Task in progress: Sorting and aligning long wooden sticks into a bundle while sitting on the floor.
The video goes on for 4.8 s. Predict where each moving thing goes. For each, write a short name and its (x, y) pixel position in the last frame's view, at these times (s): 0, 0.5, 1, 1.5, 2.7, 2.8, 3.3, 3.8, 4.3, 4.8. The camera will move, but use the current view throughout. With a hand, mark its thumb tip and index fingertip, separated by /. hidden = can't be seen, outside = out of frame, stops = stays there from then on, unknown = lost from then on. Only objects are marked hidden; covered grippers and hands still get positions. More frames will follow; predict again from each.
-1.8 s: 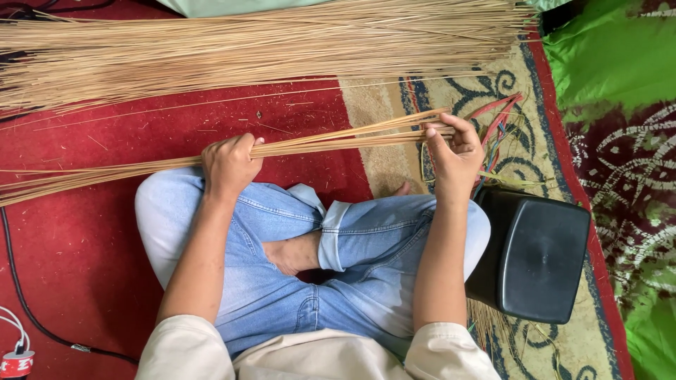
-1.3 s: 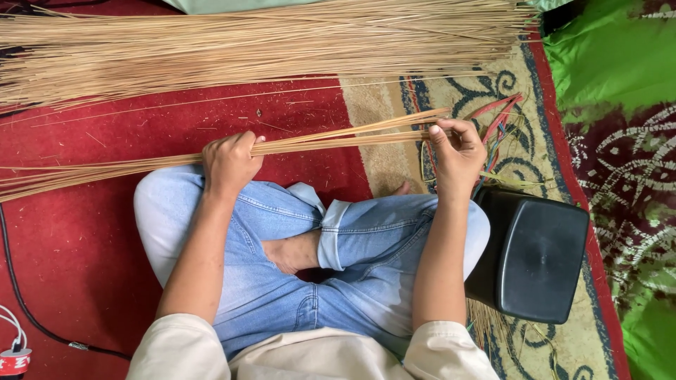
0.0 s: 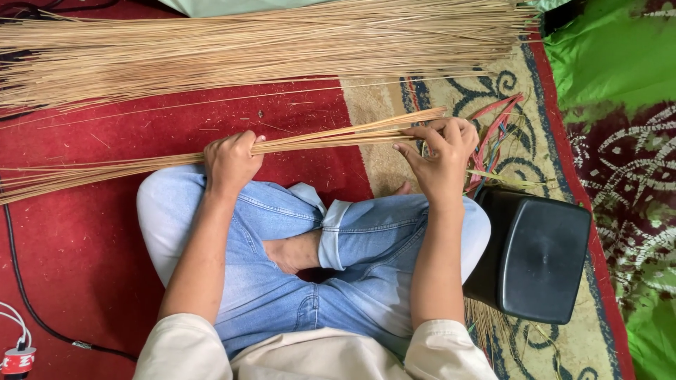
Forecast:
left hand: (260, 138)/(249, 150) (259, 138)/(248, 151) (260, 139)/(249, 152) (262, 141)/(250, 152) (260, 140)/(250, 151) (259, 140)/(250, 150) (260, 140)/(250, 150) (264, 143)/(253, 151) (272, 158)/(260, 162) (272, 159)/(264, 161)
right hand: (393, 140)/(405, 132) (397, 132)/(401, 135) (406, 125)/(407, 132) (414, 124)/(411, 133) (369, 155)/(368, 164) (363, 158)/(362, 165) (388, 142)/(386, 171) (424, 112)/(414, 97) (476, 115)/(452, 124) (445, 110)/(443, 87)

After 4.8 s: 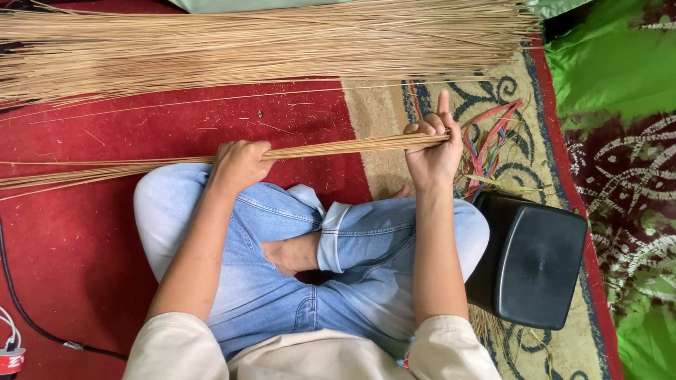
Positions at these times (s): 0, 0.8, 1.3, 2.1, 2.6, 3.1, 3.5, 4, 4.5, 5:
right hand: (448, 115)/(447, 92) (467, 111)/(451, 101) (437, 118)/(418, 110) (404, 120)/(408, 128) (405, 120)/(410, 126) (387, 121)/(395, 131) (412, 118)/(408, 129) (396, 122)/(390, 132) (395, 124)/(387, 130) (406, 124)/(396, 130)

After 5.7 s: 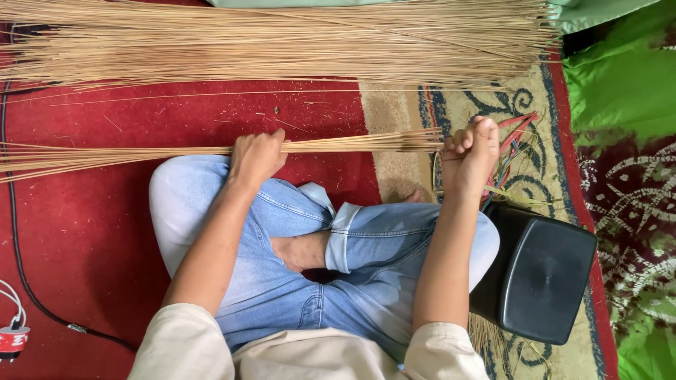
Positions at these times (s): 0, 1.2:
right hand: (493, 122)/(482, 120) (470, 114)/(461, 111)

